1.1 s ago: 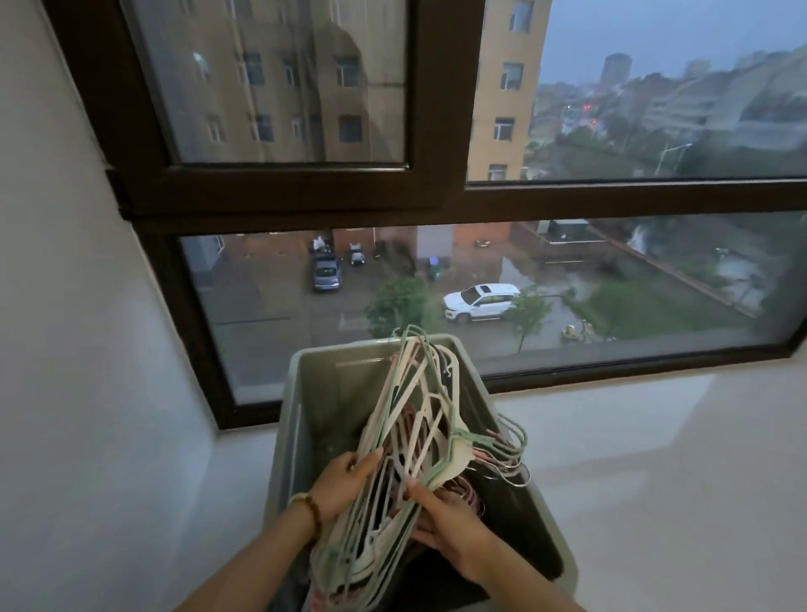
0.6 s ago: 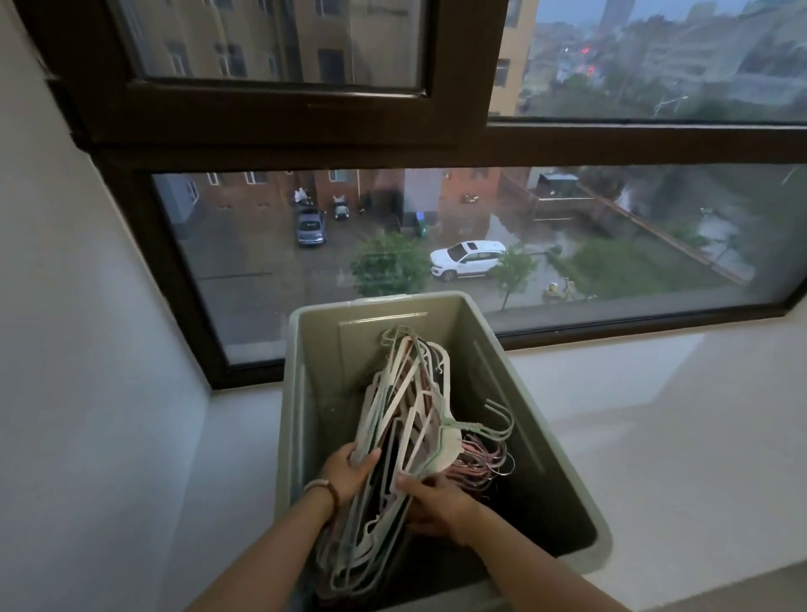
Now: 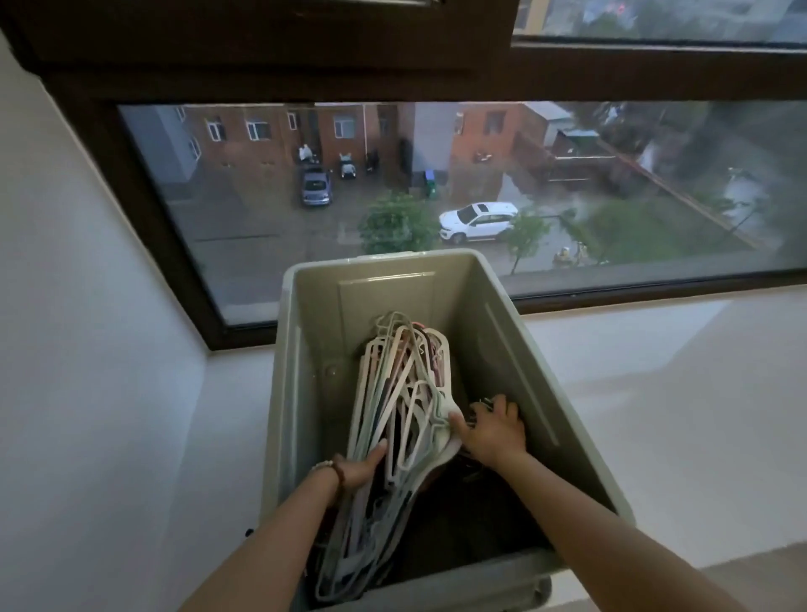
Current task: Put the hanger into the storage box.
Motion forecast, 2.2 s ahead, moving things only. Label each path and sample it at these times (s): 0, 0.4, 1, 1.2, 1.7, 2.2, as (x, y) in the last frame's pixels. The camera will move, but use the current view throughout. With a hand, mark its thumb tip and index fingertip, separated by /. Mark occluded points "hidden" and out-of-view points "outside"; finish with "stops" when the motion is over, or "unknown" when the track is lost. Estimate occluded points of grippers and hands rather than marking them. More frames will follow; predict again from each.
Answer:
bunch of white and green hangers: (395, 444) (392, 441) (403, 426) (402, 423) (399, 429) (398, 443)
left hand: (387, 438)/(337, 454) (366, 380)/(359, 412) (360, 372)/(389, 411) (369, 369)/(401, 408) (355, 386)/(375, 421) (357, 415)/(397, 452)
right hand: (452, 411)/(471, 407) (428, 359)/(442, 358) (434, 360)/(429, 381) (430, 352)/(416, 368) (435, 363)/(431, 363) (403, 416)/(375, 459)

